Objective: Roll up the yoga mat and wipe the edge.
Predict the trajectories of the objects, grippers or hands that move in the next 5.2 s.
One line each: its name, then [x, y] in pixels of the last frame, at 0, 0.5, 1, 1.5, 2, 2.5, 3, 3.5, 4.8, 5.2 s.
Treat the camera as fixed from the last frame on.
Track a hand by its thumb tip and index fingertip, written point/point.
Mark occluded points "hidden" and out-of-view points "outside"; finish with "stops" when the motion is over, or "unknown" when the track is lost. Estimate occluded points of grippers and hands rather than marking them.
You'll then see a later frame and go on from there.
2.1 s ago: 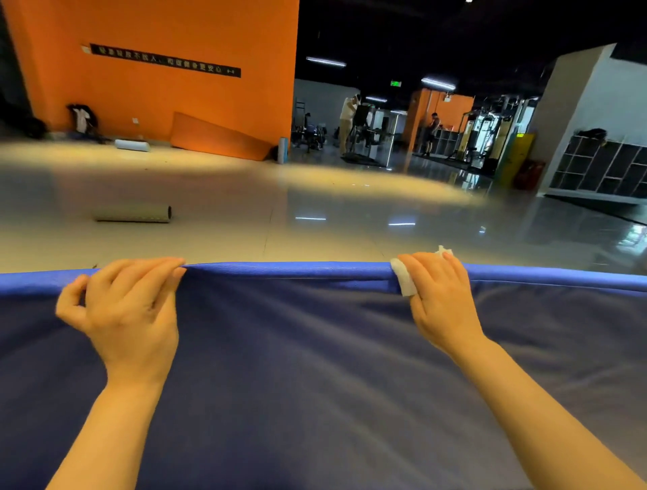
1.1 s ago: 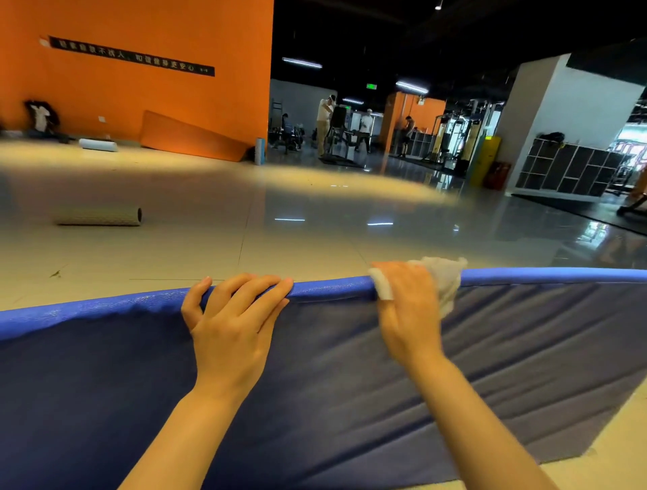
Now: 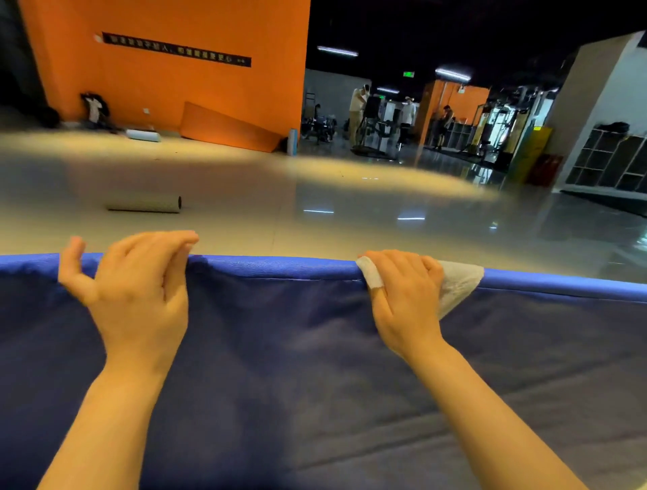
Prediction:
blue padded yoga mat: [283, 379] [271, 394] [267, 397] [299, 393] [348, 395] [315, 393] [319, 398] [333, 400] [319, 408] [317, 408]
white wet wipe: [440, 279] [457, 286] [349, 280] [476, 275] [490, 288] [480, 280] [420, 271] [500, 283] [481, 301] [499, 283]
left hand: [178, 241]/[190, 238] [234, 283]/[241, 267] [230, 277]/[236, 265] [265, 281]/[271, 267] [353, 281]/[354, 277] [254, 255]/[258, 264] [311, 285]/[308, 271] [308, 282]/[308, 273] [304, 288]/[307, 280] [289, 299]/[312, 286]
right hand: [379, 267]/[360, 263] [431, 299]/[422, 259] [293, 303]/[292, 249] [475, 273]/[460, 261] [511, 304]/[496, 267] [491, 289]/[471, 262] [430, 298]/[422, 261] [458, 292]/[445, 268] [492, 306]/[476, 273] [473, 300]/[459, 271]

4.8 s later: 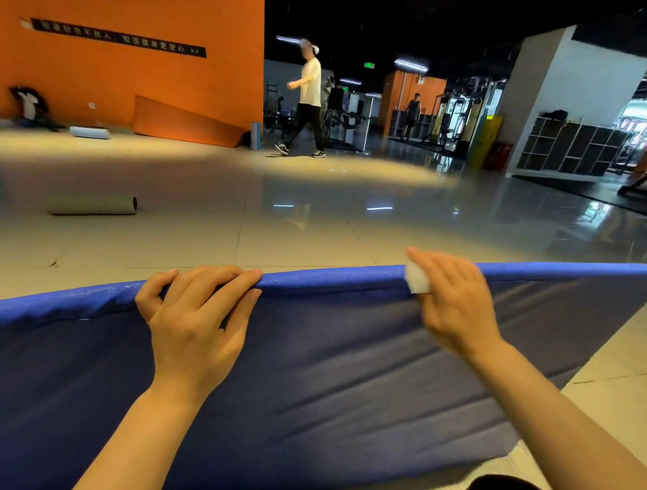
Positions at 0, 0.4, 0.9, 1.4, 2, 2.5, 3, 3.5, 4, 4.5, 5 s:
blue padded yoga mat: [268, 389] [266, 389] [260, 389] [286, 385] [258, 375] [308, 385] [316, 376] [281, 374] [223, 383] [240, 384] [267, 397]
white wet wipe: [420, 277] [433, 258] [443, 266] [443, 262] [359, 259] [461, 281] [447, 259] [418, 256] [311, 267] [349, 265] [351, 281]
left hand: [244, 275]/[249, 268] [233, 288]/[254, 273] [225, 290]/[252, 275] [288, 271]/[288, 267] [222, 267]/[224, 256] [305, 286]/[311, 272] [299, 275]/[308, 265] [251, 281]/[253, 256] [188, 288]/[181, 254] [205, 250]/[211, 254] [270, 266]/[265, 271]
right hand: [429, 280]/[415, 251] [411, 276]/[399, 251] [443, 275]/[429, 260] [444, 286]/[433, 254] [346, 277]/[340, 247] [467, 278]/[461, 256] [465, 281]/[463, 245] [436, 269]/[426, 238] [241, 274]/[230, 247] [355, 270]/[342, 247] [365, 277]/[359, 269]

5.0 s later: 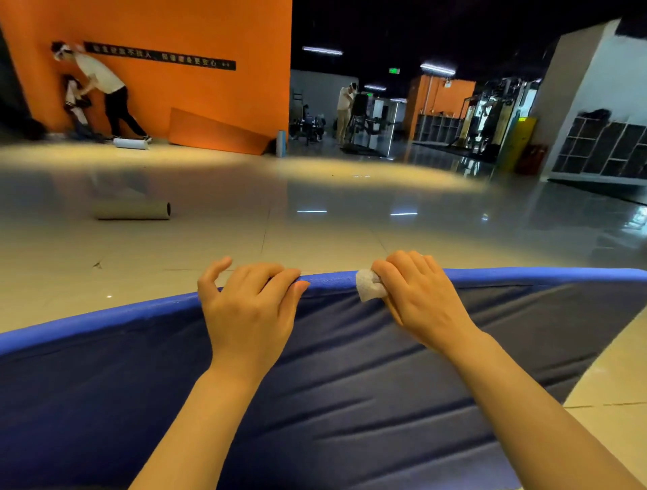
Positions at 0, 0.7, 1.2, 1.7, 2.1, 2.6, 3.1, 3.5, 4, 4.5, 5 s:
blue padded yoga mat: [288, 394] [336, 383] [258, 378] [189, 378] [154, 384] [61, 376] [0, 408] [16, 390] outside outside [39, 448]
white wet wipe: [371, 285] [538, 270] [330, 257] [215, 273] [233, 254] outside [35, 293] outside outside outside [33, 349]
left hand: [294, 268]/[289, 273] [322, 300]/[327, 262] [156, 304]/[137, 268] [105, 301]/[103, 265] outside outside outside outside outside outside outside
right hand: [385, 281]/[379, 273] [495, 263]/[473, 264] [339, 272]/[335, 245] [211, 270]/[209, 255] [269, 265]/[251, 239] outside [71, 293]/[65, 279] outside outside [4, 338]/outside [50, 342]/[26, 311]

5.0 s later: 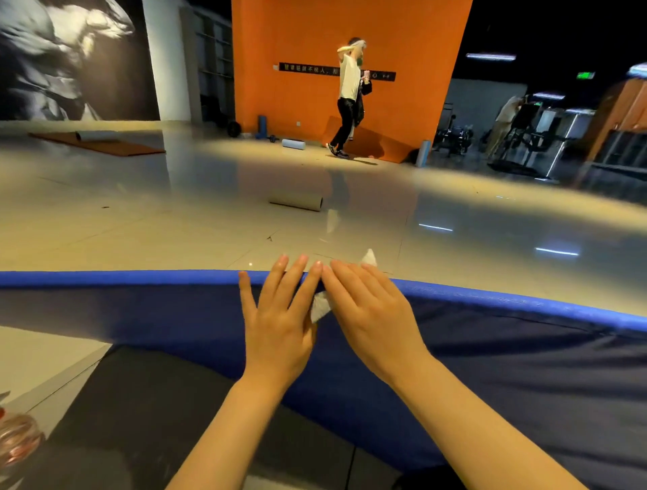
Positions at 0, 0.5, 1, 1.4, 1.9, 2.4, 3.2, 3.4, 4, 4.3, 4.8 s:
blue padded yoga mat: [334, 364] [392, 368] [431, 379] [457, 380] [469, 387] [433, 351] [514, 396] [509, 387] [459, 370] [465, 376] [534, 404]
white wet wipe: [334, 293] [503, 300] [555, 308] [591, 315] outside [540, 279] outside outside [582, 314] [627, 310] outside
left hand: [312, 297]/[314, 258] [308, 283]/[308, 258] [420, 300]/[422, 277] [419, 293]/[421, 277] [410, 284]/[414, 274] [353, 238]/[355, 227] [498, 280]/[495, 284] [491, 264]/[484, 270] [393, 248]/[392, 247] [403, 255]/[393, 239] [587, 308]/[578, 296]
right hand: [345, 292]/[331, 265] [540, 315]/[519, 290] [575, 322]/[573, 296] [597, 328]/[577, 292] outside [553, 276]/[537, 270] [635, 327]/[626, 288] outside [621, 313]/[587, 284] outside/[642, 299] outside

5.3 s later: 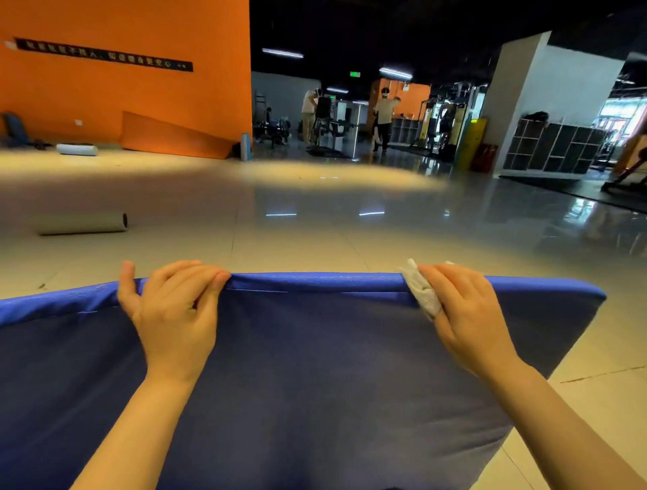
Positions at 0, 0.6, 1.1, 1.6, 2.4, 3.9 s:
blue padded yoga mat: [263, 389] [259, 385] [272, 374] [356, 369] [361, 372] [367, 378]
white wet wipe: [422, 288] [396, 283] [411, 280] [511, 264] [566, 279] [526, 287]
left hand: [216, 270]/[218, 279] [245, 292]/[250, 277] [364, 297]/[357, 275] [370, 289]/[366, 280] [365, 289]/[365, 279] [371, 298]/[373, 288]
right hand: [435, 292]/[425, 266] [409, 287]/[399, 262] [396, 287]/[384, 268] [527, 280]/[519, 254] [543, 274]/[520, 274] [516, 289]/[497, 273]

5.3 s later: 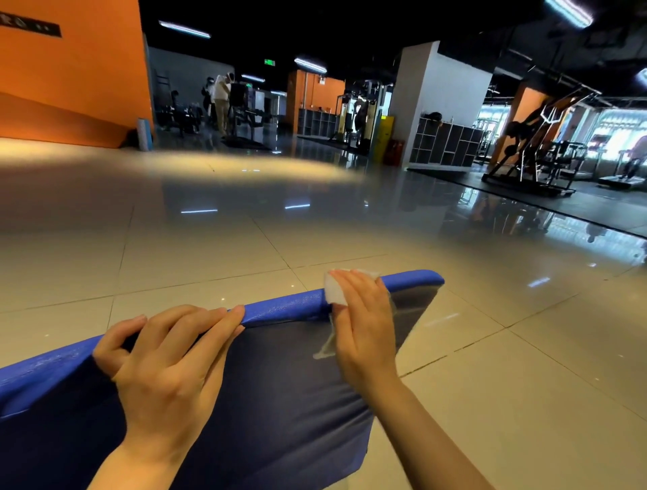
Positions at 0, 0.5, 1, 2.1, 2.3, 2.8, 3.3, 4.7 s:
blue padded yoga mat: [227, 409] [231, 414] [229, 419] [175, 463] [125, 482] outside outside outside
white wet wipe: [339, 293] [414, 297] [434, 275] [289, 302] [320, 297] [68, 391] [40, 388] [31, 220]
left hand: [223, 312]/[228, 302] [223, 321]/[229, 311] [222, 320]/[227, 310] [216, 336]/[221, 316] [90, 376]/[94, 336] outside outside outside
right hand: [340, 299]/[330, 272] [439, 273]/[426, 272] [440, 278]/[424, 272] [270, 334]/[263, 294] [329, 298]/[328, 271] [66, 395]/[64, 330] [48, 389]/[12, 342] [34, 206]/[26, 191]

